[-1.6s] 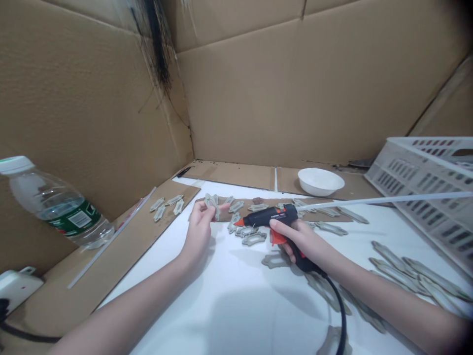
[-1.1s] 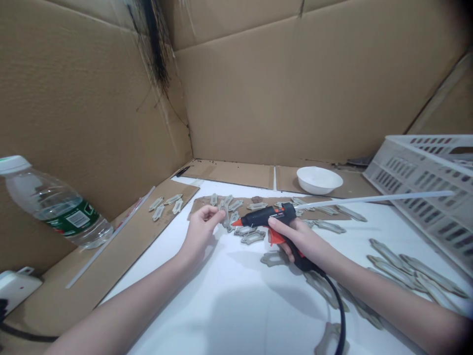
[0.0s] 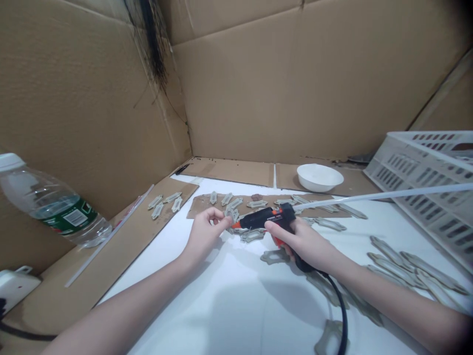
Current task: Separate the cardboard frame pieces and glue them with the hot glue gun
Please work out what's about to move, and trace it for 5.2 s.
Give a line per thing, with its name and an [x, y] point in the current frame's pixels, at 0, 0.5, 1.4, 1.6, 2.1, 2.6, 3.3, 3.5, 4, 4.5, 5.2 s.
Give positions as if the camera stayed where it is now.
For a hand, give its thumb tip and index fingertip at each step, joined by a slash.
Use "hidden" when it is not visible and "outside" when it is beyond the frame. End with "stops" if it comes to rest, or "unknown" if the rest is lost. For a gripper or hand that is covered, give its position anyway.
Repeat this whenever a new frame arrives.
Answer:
black and orange hot glue gun: [269, 217] [270, 219] [285, 203] [291, 201] [291, 202] [289, 201] [287, 205] [285, 203] [272, 206] [271, 208] [289, 203]
small grey cardboard frame piece: [230, 219] [230, 218] [219, 205] [204, 193] [165, 186] stops
small grey cardboard frame piece: [214, 198] [214, 198] [214, 198] [214, 198] [214, 198] [213, 194] [221, 205] [234, 220] [251, 230] [258, 233] [244, 216]
left hand: [230, 217]/[223, 224] [229, 218]/[223, 225] [220, 207]/[214, 215] [204, 194]/[203, 200] [170, 186]/[166, 188] [218, 193]/[210, 199] [227, 204]/[227, 208] [239, 219]/[238, 224] [248, 228]/[252, 226] [257, 237]/[260, 230] [242, 223]/[245, 226]
right hand: [266, 223]/[280, 241] [266, 226]/[276, 240] [281, 208]/[277, 223] [288, 204]/[278, 214] [286, 207]/[281, 215] [285, 208]/[276, 217] [282, 211]/[276, 222] [279, 209]/[280, 228] [261, 229]/[265, 232] [262, 235]/[264, 234] [279, 216]/[278, 230]

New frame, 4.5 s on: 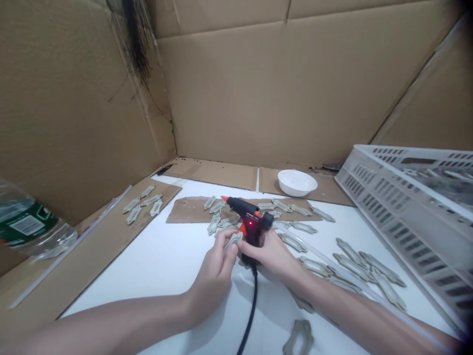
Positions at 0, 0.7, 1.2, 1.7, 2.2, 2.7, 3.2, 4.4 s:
black and orange hot glue gun: [251, 214] [267, 209] [251, 239] [248, 243] [247, 243] [246, 244] [251, 224] [254, 213]
small grey cardboard frame piece: [234, 242] [221, 224] [211, 222] [209, 223] [210, 223] [208, 223] [207, 221] [211, 220]
left hand: [235, 243]/[239, 235] [222, 229]/[224, 232] [214, 225]/[217, 224] [215, 225]/[218, 226] [215, 225]/[218, 224] [215, 225]/[216, 226] [212, 226]/[212, 226] [213, 217]/[209, 228]
right hand: [240, 241]/[242, 239] [257, 222]/[256, 235] [248, 248]/[256, 254] [246, 252]/[250, 255] [246, 252]/[250, 254] [244, 250]/[250, 253] [248, 235]/[253, 239] [255, 210]/[254, 236]

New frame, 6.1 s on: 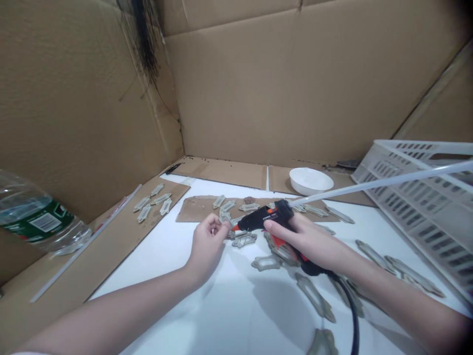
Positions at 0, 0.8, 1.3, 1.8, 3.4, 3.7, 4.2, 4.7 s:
black and orange hot glue gun: [269, 216] [286, 195] [312, 197] [405, 243] [419, 286] [411, 286] [407, 302] [381, 300]
small grey cardboard frame piece: [227, 225] [223, 218] [182, 178] [180, 188] stops
small grey cardboard frame piece: [219, 201] [219, 201] [219, 201] [219, 201] [219, 201] [226, 200] [247, 205] [288, 231]
left hand: [227, 222]/[221, 233] [225, 217]/[221, 227] [185, 180]/[179, 188] [199, 178]/[193, 184] [225, 200]/[222, 201] [226, 200]/[225, 202] [259, 209]/[254, 216] [301, 240]/[290, 247]
right hand: [266, 223]/[286, 243] [285, 197]/[282, 216] [307, 202]/[297, 216] [394, 250]/[372, 269] [405, 297]/[409, 324] [401, 299]/[403, 323] [397, 310]/[411, 332] [374, 317]/[379, 316]

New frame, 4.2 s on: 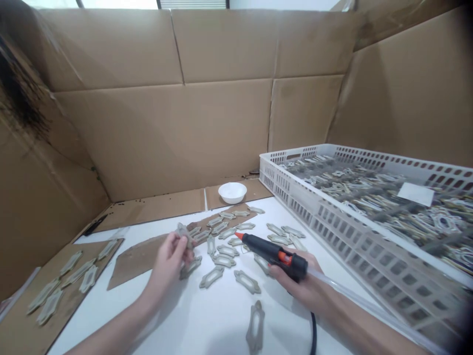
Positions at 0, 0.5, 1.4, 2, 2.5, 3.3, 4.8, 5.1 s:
black and orange hot glue gun: [275, 255] [268, 262] [264, 274] [263, 274] [263, 275] [259, 279] [266, 258] [265, 259]
small grey cardboard frame piece: [185, 235] [222, 242] [226, 253] [227, 252] [227, 252] [226, 252] [222, 248] [223, 248]
left hand: [189, 236]/[190, 243] [224, 246]/[221, 255] [226, 257]/[221, 265] [227, 259]/[222, 266] [227, 259]/[221, 266] [227, 257]/[222, 264] [220, 246]/[217, 261] [222, 249]/[219, 257]
right hand: [271, 263]/[281, 272] [266, 275]/[269, 273] [263, 286]/[263, 278] [261, 283]/[261, 277] [261, 284]/[265, 282] [263, 285]/[259, 280] [261, 266]/[265, 279] [261, 266]/[266, 282]

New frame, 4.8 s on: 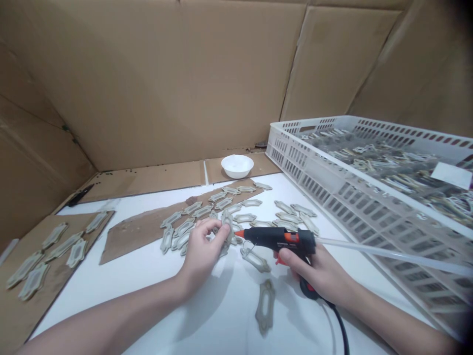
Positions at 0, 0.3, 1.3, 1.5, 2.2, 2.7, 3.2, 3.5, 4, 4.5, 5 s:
black and orange hot glue gun: [282, 240] [281, 241] [281, 240] [282, 240] [293, 228] [297, 217] [304, 209] [292, 217] [283, 225] [292, 216] [298, 219]
small grey cardboard frame piece: [227, 226] [227, 225] [232, 230] [233, 230] [230, 224] [226, 223] [234, 227] [255, 241] [268, 254] [268, 254] [155, 208]
left hand: [227, 225]/[223, 240] [229, 228]/[225, 236] [233, 232]/[233, 238] [233, 232]/[233, 239] [227, 225]/[228, 232] [225, 224]/[225, 231] [227, 226]/[227, 236] [243, 241]/[235, 254] [252, 247]/[240, 261] [251, 244]/[245, 256] [161, 209]/[158, 216]
right hand: [278, 249]/[278, 260] [278, 250]/[281, 265] [277, 246]/[286, 267] [277, 247]/[283, 265] [289, 234]/[293, 254] [291, 223]/[297, 248] [300, 213]/[284, 225] [280, 241]/[273, 240] [265, 261]/[268, 259] [274, 240]/[280, 240] [278, 235]/[282, 239]

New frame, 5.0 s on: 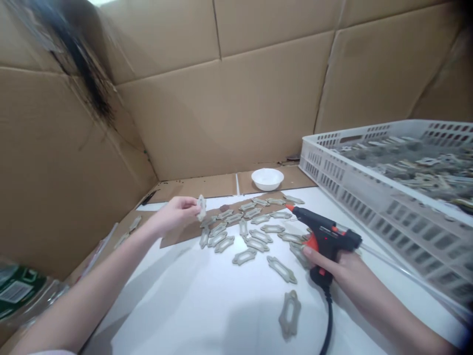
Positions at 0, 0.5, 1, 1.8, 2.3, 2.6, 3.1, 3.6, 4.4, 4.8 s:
black and orange hot glue gun: [327, 233] [325, 237] [322, 236] [323, 236] [328, 233] [318, 245] [302, 272] [300, 275] [300, 278] [301, 281]
small grey cardboard frame piece: [202, 207] [154, 207] [157, 207] [163, 209] stops
small grey cardboard frame piece: [208, 222] [208, 222] [208, 222] [212, 219] [239, 206] [249, 225] [255, 240] stops
left hand: [204, 210]/[201, 216] [158, 207]/[153, 211] unknown
right hand: [303, 245]/[310, 252] [302, 248]/[316, 265] [301, 253]/[309, 262] [303, 251]/[301, 246] [311, 236]/[303, 247] [303, 253]/[303, 259] [296, 277]/[297, 270] [300, 276]/[296, 271] [304, 281]/[299, 277] [300, 283]/[296, 279]

